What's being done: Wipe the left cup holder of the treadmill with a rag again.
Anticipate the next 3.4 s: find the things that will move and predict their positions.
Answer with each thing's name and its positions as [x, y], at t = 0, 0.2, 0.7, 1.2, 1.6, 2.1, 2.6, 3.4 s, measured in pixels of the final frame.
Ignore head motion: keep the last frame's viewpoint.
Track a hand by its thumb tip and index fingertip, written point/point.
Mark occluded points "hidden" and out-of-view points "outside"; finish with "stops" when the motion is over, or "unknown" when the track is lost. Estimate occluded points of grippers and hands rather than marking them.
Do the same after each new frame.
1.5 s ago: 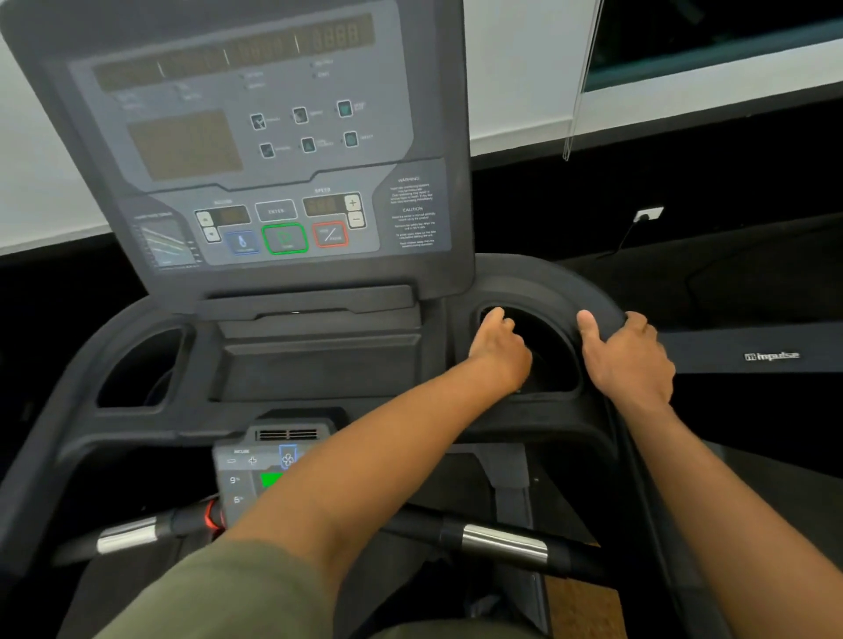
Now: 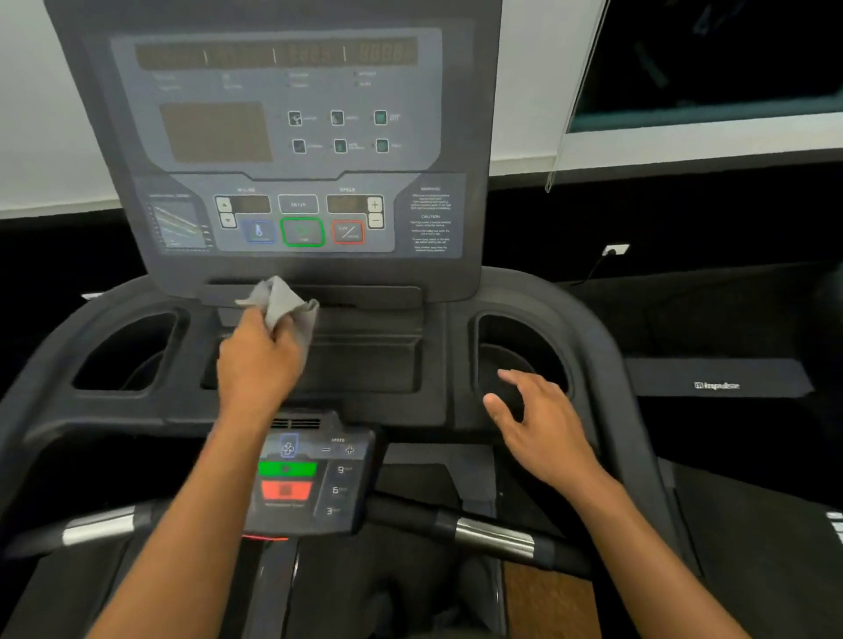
gray rag: [285, 310] [370, 331] [396, 336] [122, 403] [124, 533] [103, 598] outside outside
left hand: [282, 324]/[272, 325] [379, 348]/[376, 330] [384, 350]/[398, 324] [116, 396]/[132, 385] [124, 488]/[157, 466] [94, 584]/[89, 535] outside outside
right hand: [491, 397]/[503, 371] [471, 415]/[483, 387] [460, 425]/[474, 395] [240, 446]/[263, 380] [130, 524]/[154, 478] [93, 589]/[95, 541] outside outside

